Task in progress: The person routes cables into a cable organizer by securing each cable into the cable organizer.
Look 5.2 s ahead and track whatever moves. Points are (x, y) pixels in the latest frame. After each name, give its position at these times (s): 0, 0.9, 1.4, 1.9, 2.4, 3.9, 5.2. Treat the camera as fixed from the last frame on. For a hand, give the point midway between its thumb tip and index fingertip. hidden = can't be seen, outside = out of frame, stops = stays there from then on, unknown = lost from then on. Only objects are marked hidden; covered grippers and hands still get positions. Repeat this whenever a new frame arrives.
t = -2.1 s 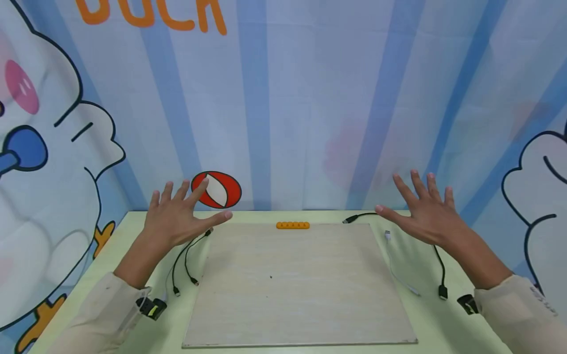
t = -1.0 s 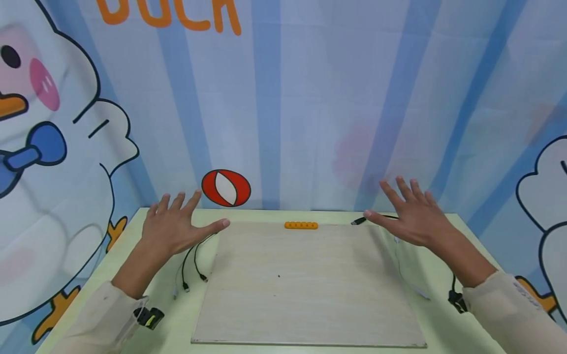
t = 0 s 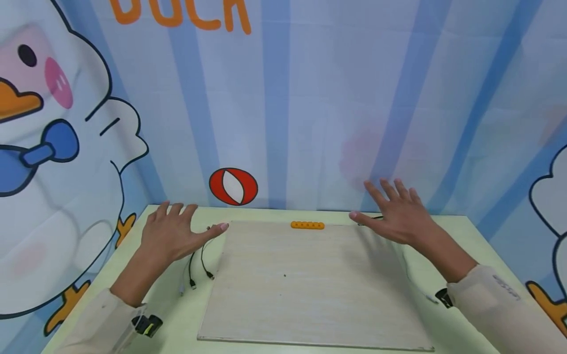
left hand: (214, 214) (209, 229) (208, 239) (211, 246) (210, 252) (209, 262) (203, 268)

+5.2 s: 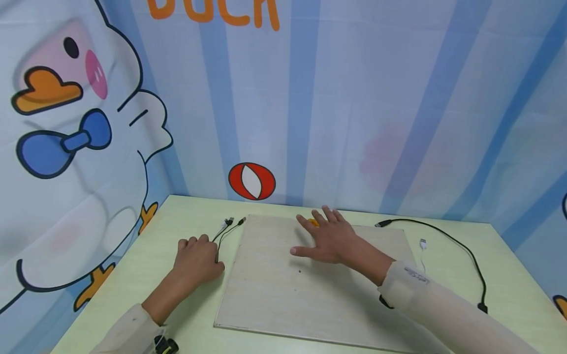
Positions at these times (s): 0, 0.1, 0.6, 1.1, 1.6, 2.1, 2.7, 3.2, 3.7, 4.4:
right hand: (294, 228) (292, 230) (281, 232) (273, 233) (266, 231) (254, 232) (248, 230) (245, 227) stops

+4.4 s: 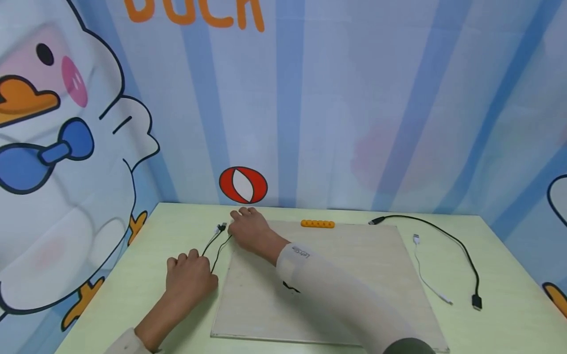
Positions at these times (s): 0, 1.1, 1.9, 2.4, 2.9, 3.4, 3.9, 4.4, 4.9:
short black cable: (219, 250) (218, 249) (221, 253) (222, 253) (230, 254) (243, 253) (250, 250) (259, 250) (272, 248)
left hand: (213, 271) (209, 271) (207, 273) (208, 273) (217, 273) (230, 272) (238, 271) (249, 271) (265, 268)
right hand: (239, 229) (235, 226) (239, 224) (239, 225) (250, 227) (259, 226) (263, 226) (271, 224) (281, 221)

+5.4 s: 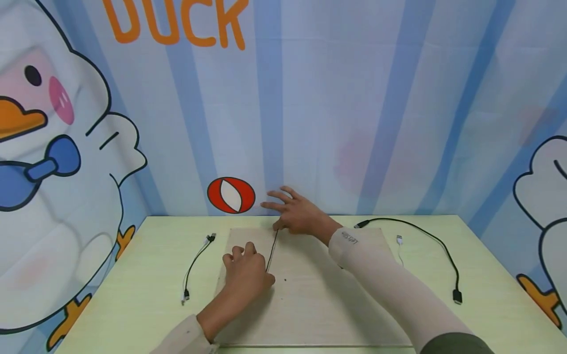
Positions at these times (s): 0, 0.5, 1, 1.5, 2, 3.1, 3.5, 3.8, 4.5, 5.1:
short black cable: (272, 251) (281, 246) (290, 242) (290, 238) (288, 239) (285, 239) (285, 235) (286, 234) (279, 233) (280, 240)
left hand: (267, 269) (277, 267) (285, 265) (285, 263) (284, 262) (292, 261) (294, 261) (295, 259) (293, 260) (290, 260)
right hand: (279, 226) (283, 223) (289, 221) (291, 220) stops

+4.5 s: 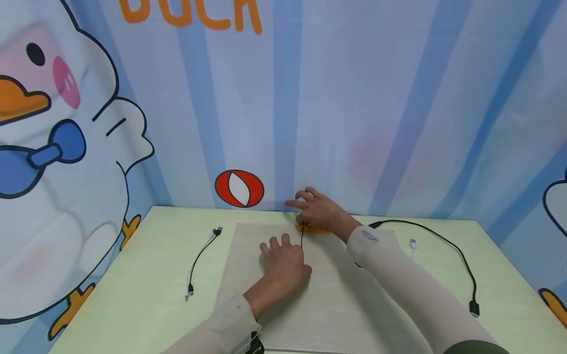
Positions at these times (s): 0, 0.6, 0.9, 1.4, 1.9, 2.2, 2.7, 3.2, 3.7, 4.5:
short black cable: (301, 242) (304, 255) stops
left hand: (301, 260) (298, 259) (293, 258) (271, 260) (245, 265) (234, 264) (219, 270) (206, 276) (200, 278) (193, 277)
right hand: (302, 218) (303, 217) (301, 217) (290, 218) (280, 223) (274, 223) (263, 224) (252, 224) (240, 228) (223, 232)

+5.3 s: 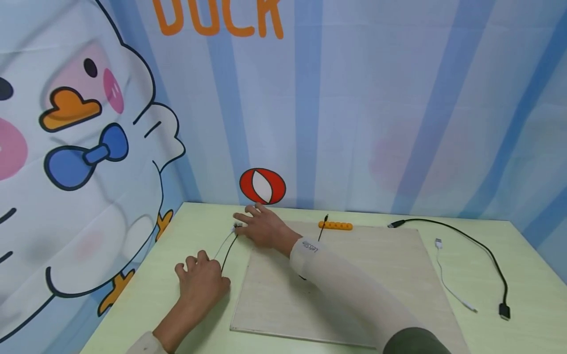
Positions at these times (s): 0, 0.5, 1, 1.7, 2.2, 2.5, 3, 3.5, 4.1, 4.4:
short black cable: (228, 252) (228, 253) (228, 253) (235, 254) (246, 255) (256, 255) (269, 255) (282, 254) (296, 254) (303, 252)
left hand: (224, 273) (223, 274) (221, 273) (227, 271) (236, 269) (243, 270) (253, 270) (265, 268) (278, 266) (285, 264)
right hand: (244, 228) (246, 226) (249, 226) (258, 224) (267, 226) (274, 225) (283, 222) (294, 222) (307, 220) (311, 220)

